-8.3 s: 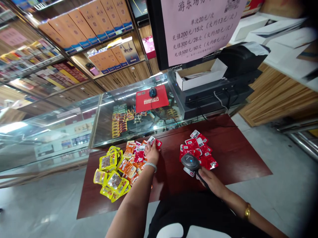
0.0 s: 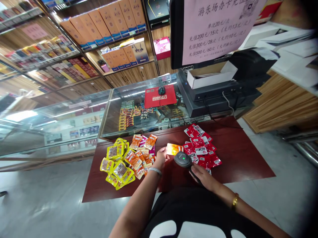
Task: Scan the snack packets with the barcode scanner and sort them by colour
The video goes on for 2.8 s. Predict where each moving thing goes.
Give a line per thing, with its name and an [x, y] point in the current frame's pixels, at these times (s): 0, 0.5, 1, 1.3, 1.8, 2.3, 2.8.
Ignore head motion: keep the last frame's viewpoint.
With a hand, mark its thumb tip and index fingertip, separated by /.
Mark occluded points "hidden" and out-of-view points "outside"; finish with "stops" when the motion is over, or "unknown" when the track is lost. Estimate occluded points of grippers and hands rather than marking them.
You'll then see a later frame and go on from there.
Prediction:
grey handheld barcode scanner: [184, 161] [186, 160] [172, 163] [172, 163] [175, 161] [178, 160] [181, 160]
orange snack packet: [174, 149] [184, 137] stops
orange snack packet: hidden hidden [142, 153] [142, 153] [142, 153] [142, 152] [160, 151]
left hand: [169, 147]/[170, 149] [176, 143]/[176, 142] [151, 165]/[148, 158] [153, 165]/[151, 161] [154, 154]/[154, 157] [149, 160]/[148, 160] [160, 153]/[159, 155]
right hand: [190, 166]/[184, 164] [193, 166]/[187, 165] [178, 167]/[175, 169] [177, 167]/[175, 169] [181, 165]/[177, 165] [183, 165]/[179, 165] [187, 165]/[182, 163]

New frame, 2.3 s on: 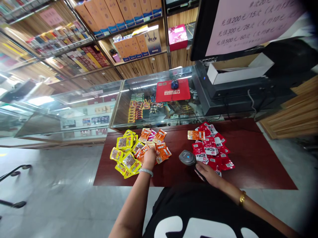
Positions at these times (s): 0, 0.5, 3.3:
orange snack packet: [151, 146] [169, 146] [199, 138]
left hand: [157, 155]/[156, 154] [169, 149]/[167, 150] [161, 138]/[160, 136]
right hand: [195, 165]/[189, 164] [199, 165]/[193, 162] [200, 159]/[193, 160]

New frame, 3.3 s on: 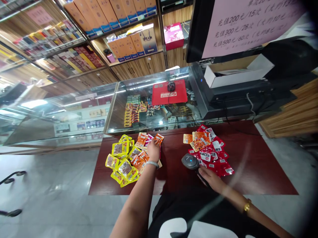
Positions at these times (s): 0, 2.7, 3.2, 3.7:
grey handheld barcode scanner: [191, 163] [189, 169] [194, 166] hidden
magenta snack packet: hidden [171, 156] [179, 158] [197, 151]
left hand: [158, 143]/[157, 141] [170, 160]/[165, 155] [177, 163]/[174, 160] [184, 159]/[183, 154]
right hand: [198, 169]/[192, 168] [196, 176]/[190, 173] [200, 174]/[194, 171] unknown

